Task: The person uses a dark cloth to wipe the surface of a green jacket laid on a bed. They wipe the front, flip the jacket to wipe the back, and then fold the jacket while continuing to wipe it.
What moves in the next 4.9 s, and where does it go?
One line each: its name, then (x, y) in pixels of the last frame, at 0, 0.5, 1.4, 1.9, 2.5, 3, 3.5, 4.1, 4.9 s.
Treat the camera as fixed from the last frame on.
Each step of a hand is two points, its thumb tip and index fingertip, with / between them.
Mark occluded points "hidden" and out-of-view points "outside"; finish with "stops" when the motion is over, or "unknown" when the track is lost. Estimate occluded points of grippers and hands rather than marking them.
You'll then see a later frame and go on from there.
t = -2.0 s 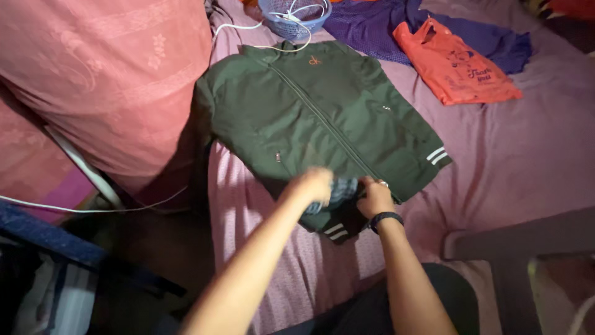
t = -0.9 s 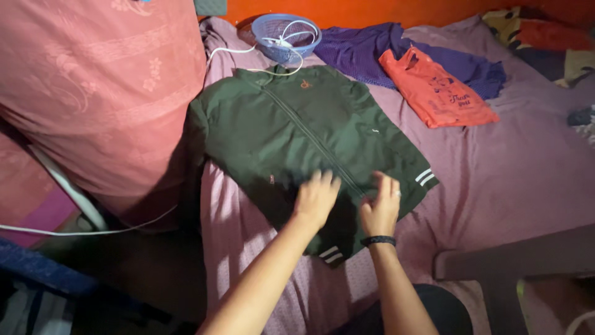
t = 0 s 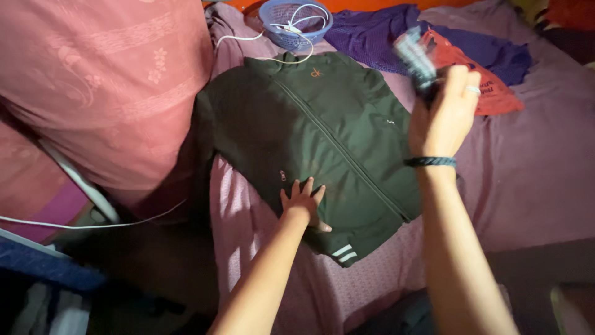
dark patterned cloth: (418, 62) (465, 66) (387, 118) (390, 115) (375, 144) (335, 165) (331, 191) (320, 203) (343, 169)
left hand: (327, 231)/(321, 184) (326, 237)/(320, 188) (326, 233)/(304, 176) (324, 242)/(303, 183) (325, 242)/(303, 182) (325, 240)/(303, 181) (327, 237)/(306, 176) (313, 204)/(317, 187) (314, 172)/(314, 157)
right hand: (428, 106)/(436, 98) (448, 116)/(457, 103) (411, 141)/(419, 128) (391, 156)/(399, 146) (363, 171)/(372, 164) (350, 192)/(355, 188) (347, 216)/(338, 202) (356, 187)/(355, 166) (358, 190)/(353, 173)

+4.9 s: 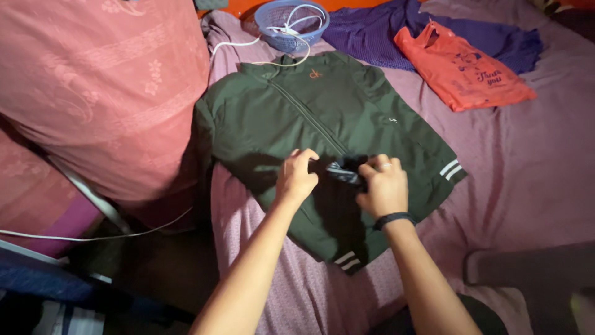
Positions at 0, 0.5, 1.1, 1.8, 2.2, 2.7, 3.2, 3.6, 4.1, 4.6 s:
dark patterned cloth: (344, 171) (414, 166) (377, 160) (319, 162) (401, 152) (277, 153) (258, 121) (303, 106) (344, 101) (332, 95)
left hand: (315, 176)/(314, 160) (323, 197)/(316, 174) (364, 175)/(359, 157) (310, 165)/(307, 144) (270, 174)/(255, 158) (262, 150)/(249, 135) (247, 125)/(238, 109) (264, 120)/(251, 103) (317, 115)/(316, 98) (314, 103)/(311, 84)
right hand: (361, 193)/(355, 175) (422, 181)/(415, 166) (375, 176)/(382, 159) (321, 185)/(322, 173) (397, 163)/(405, 152) (285, 171)/(267, 150) (263, 138)/(252, 120) (305, 122)/(295, 106) (334, 121)/(329, 104) (327, 109)/(325, 93)

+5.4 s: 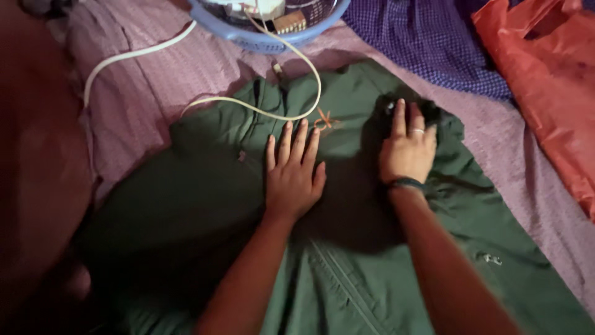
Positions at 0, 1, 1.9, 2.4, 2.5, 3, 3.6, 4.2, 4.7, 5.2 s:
dark patterned cloth: (402, 110) (344, 294) (227, 155) (326, 297) (329, 284) outside outside outside outside outside
left hand: (321, 164)/(313, 128) outside/(326, 293) (204, 218)/(203, 197) (310, 324)/(323, 307) outside/(323, 325) outside outside outside outside outside
right hand: (391, 137)/(401, 99) (354, 326)/(339, 300) outside/(348, 334) outside/(347, 313) outside/(340, 326) outside outside outside outside outside

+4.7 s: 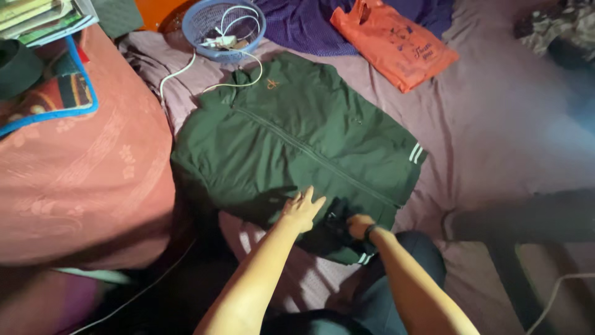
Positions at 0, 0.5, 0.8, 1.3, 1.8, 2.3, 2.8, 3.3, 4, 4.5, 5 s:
dark patterned cloth: (338, 218) (343, 220) (357, 151) (350, 128) (343, 98) (354, 139) (354, 151) (357, 143) (411, 99) (371, 107) (299, 125)
left hand: (306, 213)/(323, 190) (323, 215)/(340, 181) (354, 173)/(350, 145) (337, 139)/(339, 133) (334, 123)/(336, 120) (348, 138)/(351, 136) (315, 167)/(315, 162) (325, 172)/(325, 164) (327, 165)/(334, 146) (292, 180)/(296, 158) (301, 170)/(305, 132)
right hand: (352, 217)/(347, 213) (351, 221)/(341, 219) (370, 147)/(364, 138) (378, 180)/(383, 156) (369, 161)/(369, 135) (360, 138)/(361, 131) (362, 150)/(358, 138) (374, 155)/(371, 140) (389, 143)/(402, 127) (361, 149)/(364, 135) (312, 157)/(307, 141)

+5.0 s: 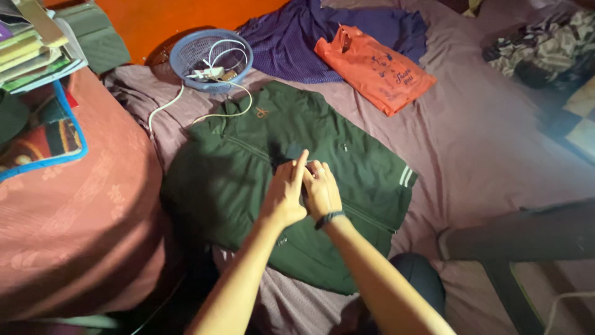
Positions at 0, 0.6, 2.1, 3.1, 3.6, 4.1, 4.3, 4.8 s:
dark patterned cloth: (294, 158) (281, 166) (324, 245) (306, 229) (304, 241) (321, 232) (296, 227) (250, 208)
left hand: (296, 203)/(299, 165) (277, 182)/(276, 174) (341, 264)/(341, 238) (314, 238)/(313, 219) (319, 249)/(313, 232) (324, 246)/(322, 227) (262, 239)/(252, 231) (165, 237)/(170, 235)
right hand: (307, 189)/(302, 174) (293, 191)/(290, 178) (355, 251)/(340, 226) (337, 235)/(333, 211) (343, 229)/(331, 211) (329, 263)/(320, 221) (312, 248)/(303, 219) (257, 225)/(244, 203)

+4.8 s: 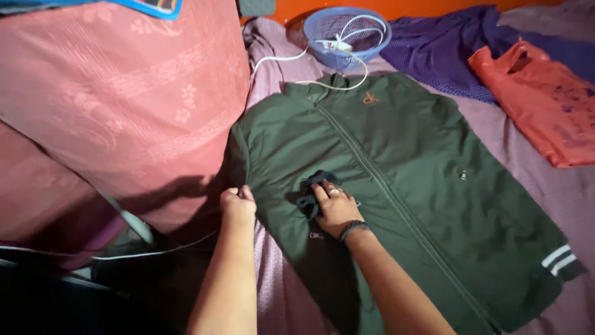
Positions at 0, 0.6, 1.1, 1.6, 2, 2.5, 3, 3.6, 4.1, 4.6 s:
dark patterned cloth: (317, 193) (314, 191) (434, 192) (380, 125) (368, 189) (560, 222) (461, 240) (539, 238) (453, 168) (467, 155)
green zip jacket: (381, 191) (373, 180) (399, 207) (391, 203) (391, 203) (391, 203) (400, 215) (405, 207) (408, 226) (393, 207)
left hand: (229, 186)/(234, 188) (168, 179)/(182, 172) (312, 189)/(316, 175) (311, 192)/(302, 160) (321, 200)/(304, 171) (334, 222)/(325, 197) (381, 232)/(373, 215) (416, 164)/(407, 147) (359, 144)/(351, 136) (367, 216)/(356, 190)
right hand: (316, 215)/(314, 184) (314, 215)/(310, 184) (437, 197)/(458, 183) (366, 170)/(365, 134) (379, 214)/(372, 203) (535, 241)/(537, 210) (477, 262)/(477, 243) (507, 254)/(532, 248) (473, 167)/(474, 168) (450, 210)/(450, 163)

